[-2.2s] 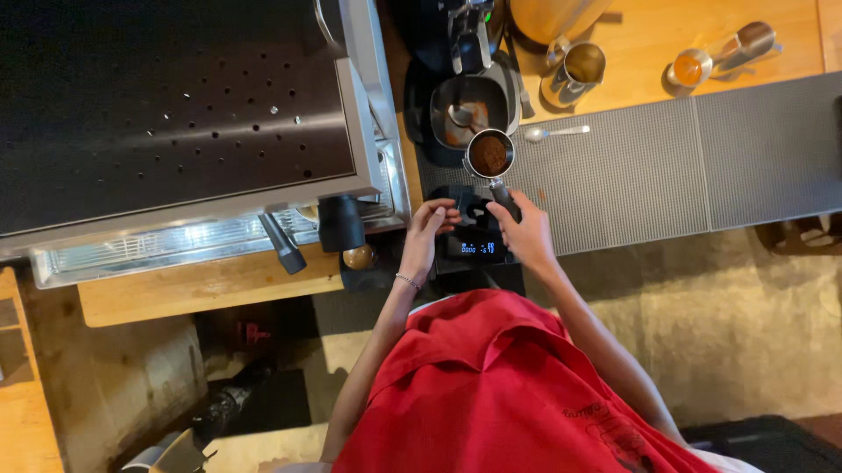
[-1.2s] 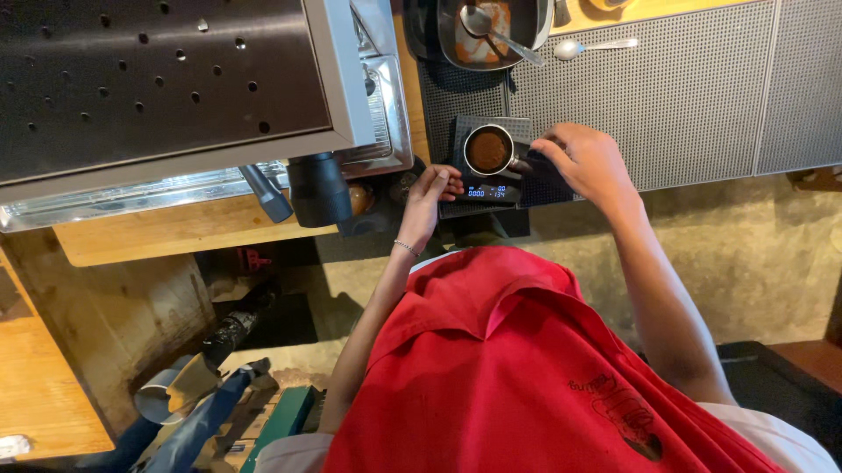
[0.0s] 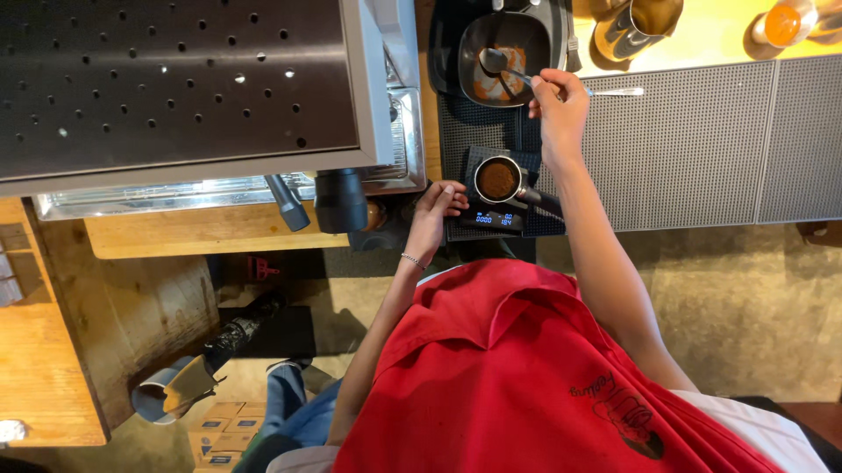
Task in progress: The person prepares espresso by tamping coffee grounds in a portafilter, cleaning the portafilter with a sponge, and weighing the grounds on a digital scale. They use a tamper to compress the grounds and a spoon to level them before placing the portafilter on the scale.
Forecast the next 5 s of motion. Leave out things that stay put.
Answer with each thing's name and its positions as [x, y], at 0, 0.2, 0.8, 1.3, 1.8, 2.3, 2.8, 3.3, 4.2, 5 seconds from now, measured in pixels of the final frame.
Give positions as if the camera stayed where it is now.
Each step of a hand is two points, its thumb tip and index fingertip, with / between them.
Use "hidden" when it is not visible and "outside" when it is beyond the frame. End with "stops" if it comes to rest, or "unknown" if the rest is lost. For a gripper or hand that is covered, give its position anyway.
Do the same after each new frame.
black-handled portafilter: [516, 188] [516, 188] [516, 188] [516, 188] [516, 188] [516, 188] [516, 188] [516, 188] [516, 188] [518, 207]
large metal spoon: [516, 72] [514, 65] [544, 171] [537, 190] [550, 185] [547, 177] [547, 153] [536, 73] [517, 70] [517, 70]
left hand: [449, 189]/[462, 191] [450, 189]/[462, 192] [458, 193]/[469, 191] [459, 197]/[468, 194] [459, 197]/[469, 195] [460, 195]/[470, 194] [459, 182]/[470, 184] [459, 178]/[471, 184] [454, 187]/[465, 191] [427, 232]/[440, 232]
right hand: [536, 80]/[541, 73] [522, 72]/[522, 58] [597, 172]/[584, 171] [578, 190]/[564, 192] [604, 185]/[590, 184] [606, 173]/[590, 174] [603, 148]/[590, 147] [573, 81]/[560, 77] [548, 146]/[551, 134] [524, 231]/[536, 211]

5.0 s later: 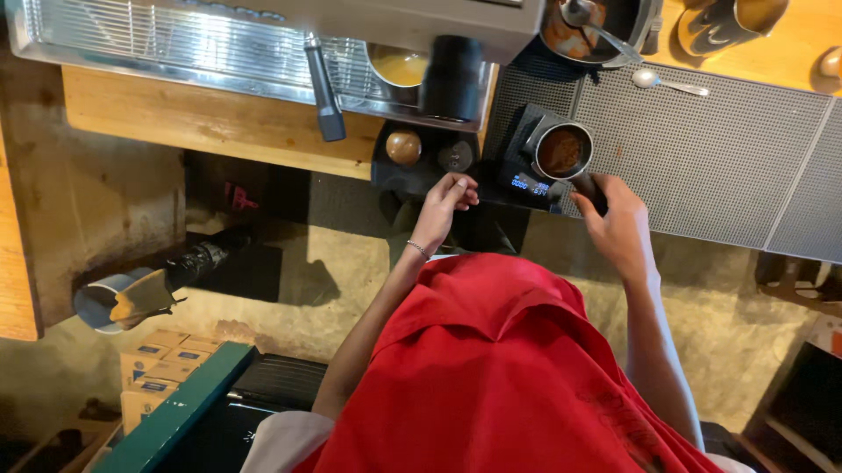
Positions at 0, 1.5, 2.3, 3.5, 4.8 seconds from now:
black-handled portafilter: [574, 171] [388, 213] stops
black dosing ring: [562, 151] [387, 197] [452, 199] [461, 192] [461, 192]
black round coffee distributor: [455, 155] [455, 155] [455, 155] [404, 199] [383, 199]
left hand: [463, 181]/[475, 184] [393, 229]/[392, 244] [390, 227]/[391, 241] stops
right hand: [573, 196]/[590, 180] [375, 220]/[393, 178] [440, 222]/[461, 182] [391, 221]/[386, 179] [387, 225]/[370, 191]

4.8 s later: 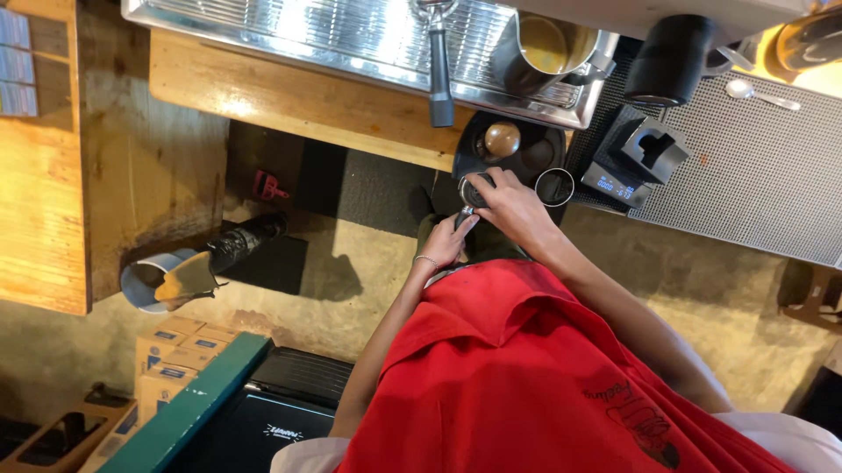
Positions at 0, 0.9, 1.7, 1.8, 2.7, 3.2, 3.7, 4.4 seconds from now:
black round coffee distributor: [479, 188] hidden [541, 152] stops
wooden-handled tamper: [501, 138] [501, 138] [483, 196] [482, 200] [469, 194] [471, 189] [469, 190] [478, 193]
right hand: [481, 214]/[471, 178] [509, 169]/[520, 120] [486, 216]/[473, 179] [484, 220]/[470, 184] [447, 190]/[473, 190] [450, 185]/[471, 191] [453, 188]/[471, 194] [486, 212]/[481, 190]

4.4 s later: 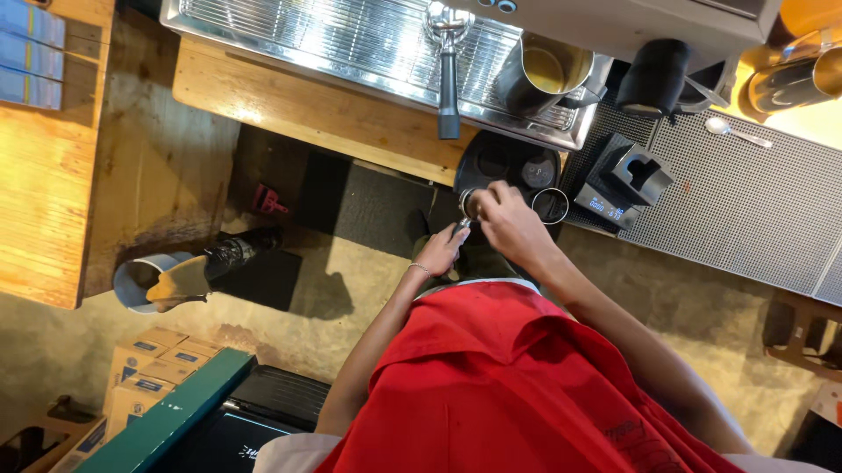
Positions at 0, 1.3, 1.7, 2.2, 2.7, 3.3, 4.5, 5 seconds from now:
black-handled portafilter: [466, 219] [412, 236] [335, 208] [306, 134] [247, 4] outside [232, 3] [232, 3]
wooden-handled tamper: [476, 204] [501, 158] stops
left hand: [468, 231]/[464, 246] [407, 251]/[408, 258] [317, 217]/[322, 228] [268, 132]/[288, 173] [168, 60]/[234, 89] [185, 74]/[238, 96] [266, 34]/[305, 57] [358, 64]/[386, 85]
right hand: [484, 222]/[479, 201] [409, 247]/[394, 211] [323, 222]/[309, 180] [297, 161]/[300, 147] [230, 19]/[228, 10] outside [318, 31]/[307, 18] [586, 114]/[600, 116]

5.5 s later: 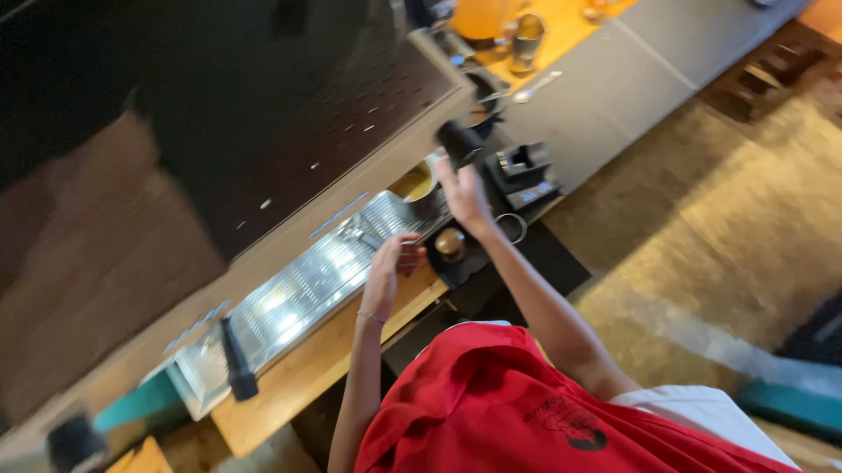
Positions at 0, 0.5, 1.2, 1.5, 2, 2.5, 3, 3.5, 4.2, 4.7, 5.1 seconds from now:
large steel pitcher: [418, 188] [425, 190] [391, 262] [314, 318] [264, 321] [260, 309] stops
left hand: [397, 239]/[419, 238] [404, 228]/[424, 227] [324, 313]/[342, 298] [282, 369]/[302, 350] [248, 389]/[263, 371] [193, 369]/[204, 364] [166, 356]/[192, 368] [168, 355]/[200, 366] [190, 363]/[221, 371] [306, 388]/[313, 388] [318, 391]/[330, 387]
right hand: [441, 162]/[440, 157] [454, 174]/[448, 181] [426, 230]/[429, 242] [333, 281]/[344, 296] [285, 290]/[294, 304] [272, 280]/[280, 295] [276, 287]/[279, 293] [275, 293]/[273, 292] [292, 302]/[284, 289] [357, 268]/[351, 244] [363, 266]/[367, 245]

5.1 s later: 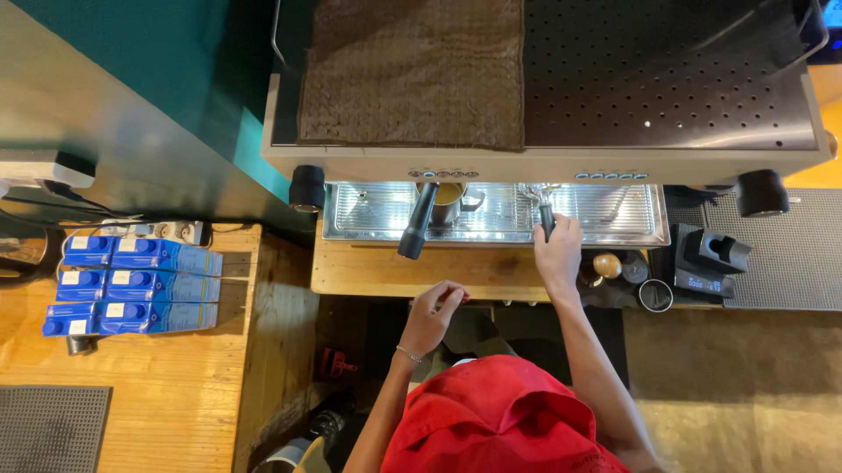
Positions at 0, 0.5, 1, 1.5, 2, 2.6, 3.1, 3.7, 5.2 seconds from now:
black-handled portafilter: [545, 210] [522, 236] [558, 255] [661, 280] [755, 270] [774, 248] [757, 250] stops
black dosing ring: [655, 296] [655, 296] [655, 296] [655, 296] [655, 296] [655, 296] [655, 296] [655, 296] [739, 249]
left hand: [461, 293]/[470, 297] [464, 299]/[474, 303] [527, 297]/[535, 302] [627, 302]/[634, 307] [715, 294]/[725, 298] [732, 269]/[739, 271] [699, 275]/[706, 275] [709, 272]/[714, 272] [761, 270]/[766, 218]
right hand: [537, 228]/[555, 215] [515, 263]/[530, 253] [546, 284]/[563, 277] [636, 310]/[655, 298] [757, 294]/[744, 285] [773, 264]/[773, 258] [764, 265]/[772, 253] [754, 267]/[756, 268] [768, 289]/[760, 288]

